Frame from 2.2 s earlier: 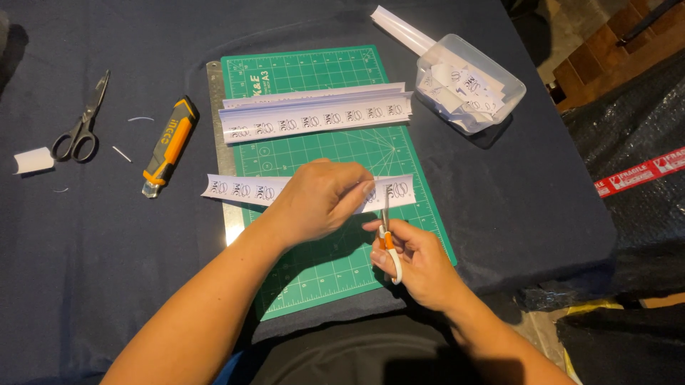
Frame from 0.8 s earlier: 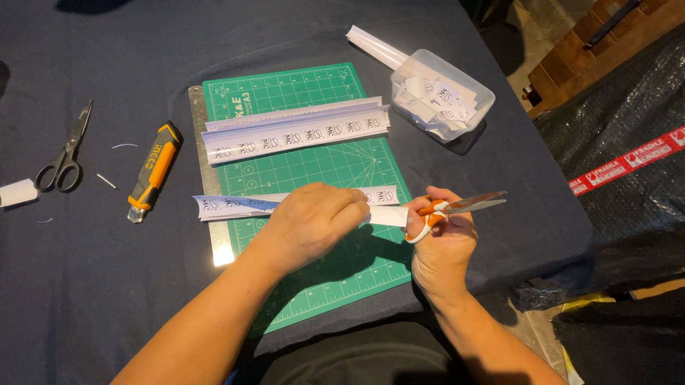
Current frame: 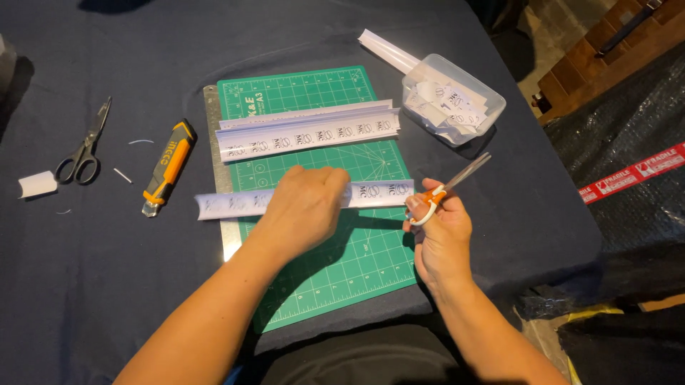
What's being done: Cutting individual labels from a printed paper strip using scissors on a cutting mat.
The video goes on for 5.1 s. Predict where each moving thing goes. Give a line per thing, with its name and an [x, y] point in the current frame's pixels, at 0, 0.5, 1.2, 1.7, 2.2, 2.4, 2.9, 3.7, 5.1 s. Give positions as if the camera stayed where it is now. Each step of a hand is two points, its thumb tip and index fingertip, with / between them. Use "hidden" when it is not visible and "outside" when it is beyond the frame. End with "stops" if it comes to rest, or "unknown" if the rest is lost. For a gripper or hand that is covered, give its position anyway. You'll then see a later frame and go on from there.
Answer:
orange and white scissors: [440, 194] [418, 196] [376, 241] [377, 240] [375, 241] [374, 241] [374, 241] [400, 204] [372, 240]
printed paper label strip: [306, 200] [299, 204] [302, 204] [303, 206] [302, 207] [301, 207] [302, 206] [292, 207] [309, 204]
left hand: [340, 192]/[334, 198] [356, 194]/[344, 206] [360, 195]/[356, 205] [356, 196]/[363, 202] [355, 193]/[364, 202] [354, 192]/[362, 204] [354, 193]/[362, 206] [369, 206]/[360, 215] [355, 192]/[354, 207]
right hand: [408, 198]/[425, 184] [391, 205]/[402, 188] [362, 259]/[360, 237] [360, 256]/[357, 237] [360, 258]/[359, 237] [358, 258]/[358, 239] [356, 257]/[358, 240] [371, 217]/[381, 197] [356, 256]/[355, 237]

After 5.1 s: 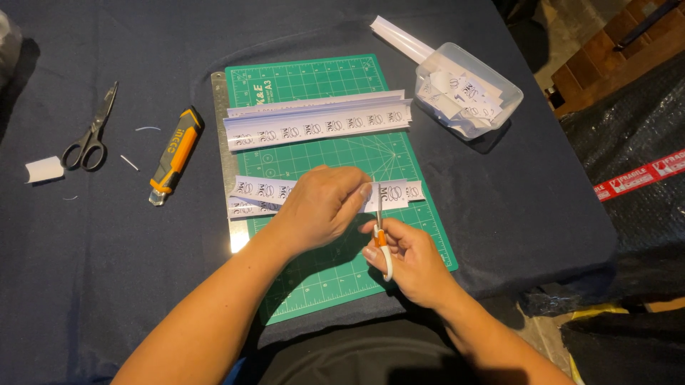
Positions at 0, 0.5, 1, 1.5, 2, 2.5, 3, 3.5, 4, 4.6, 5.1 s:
orange and white scissors: [381, 234] [379, 232] [378, 230] [378, 230] [430, 184] [383, 236] [378, 229] stops
printed paper label strip: [319, 196] [318, 195] [317, 195] [304, 195] [323, 195] [321, 197] [314, 204] [307, 209] [307, 210] [307, 212] [291, 214]
left hand: [366, 184]/[364, 200] [365, 182]/[364, 199] [365, 182]/[364, 199] [364, 182]/[365, 200] [367, 192]/[359, 195] [356, 186]/[353, 202] [354, 190]/[352, 204] [350, 188]/[346, 203] [350, 191]/[346, 207] stops
right hand: [364, 250]/[363, 230] [362, 248]/[363, 231] [362, 248]/[364, 234] [362, 247]/[364, 236] [400, 193]/[413, 173] [368, 256]/[367, 235] [363, 244]/[362, 230] [363, 246]/[361, 233] [363, 247]/[363, 235] stops

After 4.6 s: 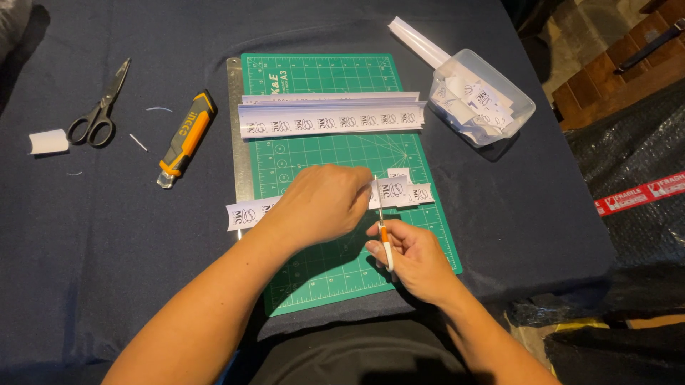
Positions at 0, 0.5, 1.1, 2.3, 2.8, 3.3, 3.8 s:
orange and white scissors: [383, 230] [383, 230] [413, 194] [377, 231] stops
printed paper label strip: [319, 204] [303, 205] [319, 205] stops
left hand: [363, 187]/[358, 205] [361, 187]/[357, 207] [374, 201]/[374, 202] [357, 201]/[358, 197] [353, 189]/[354, 200] [354, 188]/[354, 203] [355, 187]/[353, 207]
right hand: [368, 245]/[368, 234] [369, 247]/[369, 237] [385, 207]/[395, 187] [362, 246]/[360, 234] stops

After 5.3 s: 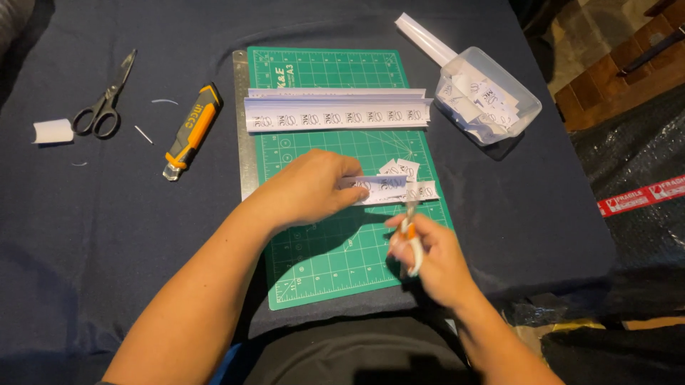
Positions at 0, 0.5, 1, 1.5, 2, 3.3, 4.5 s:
orange and white scissors: [410, 228] [386, 233] [385, 232] [384, 233] [384, 232] [466, 164] [397, 209]
printed paper label strip: [340, 190] [344, 199] [345, 197] [345, 197] [336, 199] [392, 170] [389, 171]
left hand: [357, 195]/[357, 188] [362, 205]/[367, 191] [362, 206]/[368, 191] [364, 204]/[366, 192] [366, 204]/[363, 195] [383, 176]/[396, 161] [382, 180]/[389, 162]
right hand: [390, 243]/[389, 225] [371, 249]/[371, 229] [369, 248]/[369, 232] [368, 248]/[370, 233] [368, 249]/[371, 237] [430, 168]/[449, 153] [379, 222]/[380, 207]

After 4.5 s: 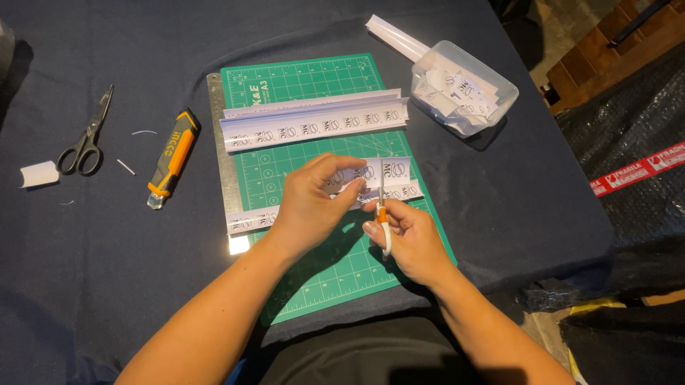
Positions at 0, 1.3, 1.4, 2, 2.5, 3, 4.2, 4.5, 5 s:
orange and white scissors: [382, 211] [382, 212] [382, 211] [416, 178] [426, 161] [387, 220] [382, 216] stops
right hand: [365, 226]/[366, 211] [366, 224]/[366, 213] [366, 224]/[367, 215] [388, 188]/[397, 172] [394, 173]/[406, 155] [370, 237]/[369, 216] [366, 231]/[365, 215] stops

